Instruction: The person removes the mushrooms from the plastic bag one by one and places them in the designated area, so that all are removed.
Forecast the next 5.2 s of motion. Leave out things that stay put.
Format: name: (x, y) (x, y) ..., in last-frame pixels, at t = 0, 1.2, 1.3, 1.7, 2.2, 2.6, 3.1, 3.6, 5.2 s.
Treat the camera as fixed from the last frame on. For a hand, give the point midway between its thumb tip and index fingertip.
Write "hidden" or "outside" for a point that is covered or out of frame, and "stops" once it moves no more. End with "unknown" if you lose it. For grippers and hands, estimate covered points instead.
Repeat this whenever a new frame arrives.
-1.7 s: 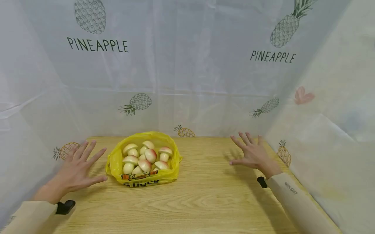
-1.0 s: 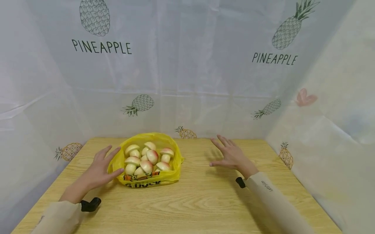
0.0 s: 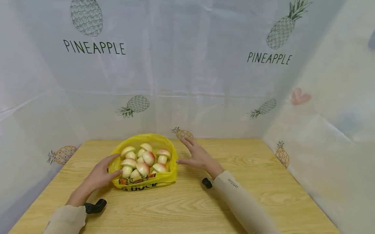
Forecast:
cream mushroom with pink-tinged cap: (163, 156) (163, 156) (163, 156) (158, 155) (158, 155) (158, 154) (159, 152) (171, 146) (187, 152)
right hand: (178, 151) (158, 153) (158, 153) (156, 155) (156, 155) (156, 155) (156, 152) (170, 146) (186, 150)

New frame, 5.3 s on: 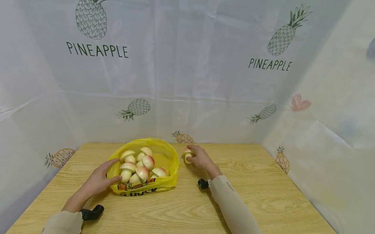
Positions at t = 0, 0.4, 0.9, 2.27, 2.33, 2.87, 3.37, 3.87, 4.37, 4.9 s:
right hand: (187, 153) (187, 153) (187, 152) (173, 151) (171, 153) (158, 168) (157, 173) (160, 170) (158, 169) (160, 164)

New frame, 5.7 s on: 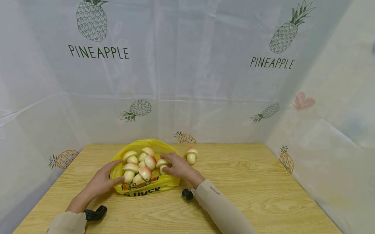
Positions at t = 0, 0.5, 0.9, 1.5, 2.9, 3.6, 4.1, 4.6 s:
cream mushroom with pink-tinged cap: (163, 166) (163, 166) (164, 166) (166, 162) (193, 149) (204, 149) (205, 154) (205, 156)
right hand: (160, 165) (160, 166) (161, 165) (162, 162) (192, 148) (203, 148) (205, 153) (204, 155)

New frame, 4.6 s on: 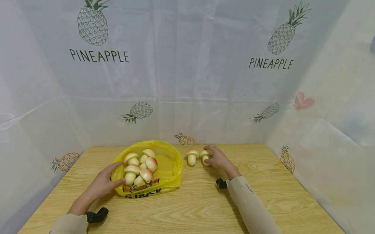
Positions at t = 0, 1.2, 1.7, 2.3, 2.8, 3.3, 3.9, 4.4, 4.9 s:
right hand: (205, 156) (205, 155) (205, 155) (209, 151) (202, 150) (194, 154) (178, 162) (155, 168) (143, 164)

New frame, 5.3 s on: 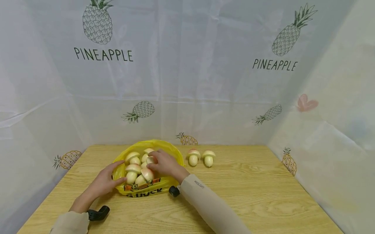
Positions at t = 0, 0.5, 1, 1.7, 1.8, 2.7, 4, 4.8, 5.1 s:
cream mushroom with pink-tinged cap: (149, 162) (152, 162) (156, 162) (160, 163) (160, 162) (159, 160) (189, 155) (214, 151) (218, 152)
right hand: (146, 162) (152, 163) (156, 161) (158, 160) (156, 160) (155, 161) (186, 156) (214, 152) (219, 151)

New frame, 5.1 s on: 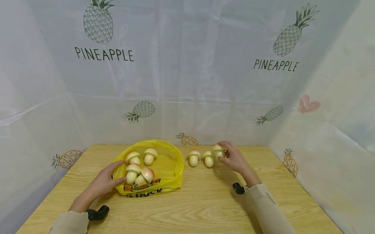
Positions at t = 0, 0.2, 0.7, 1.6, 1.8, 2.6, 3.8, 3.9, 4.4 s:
cream mushroom with pink-tinged cap: (219, 152) (221, 152) (224, 155) (223, 159) (223, 159) (223, 158) hidden hidden (224, 159)
right hand: (219, 152) (222, 152) (224, 155) (223, 158) (223, 158) (224, 157) (212, 155) (209, 157) (191, 160)

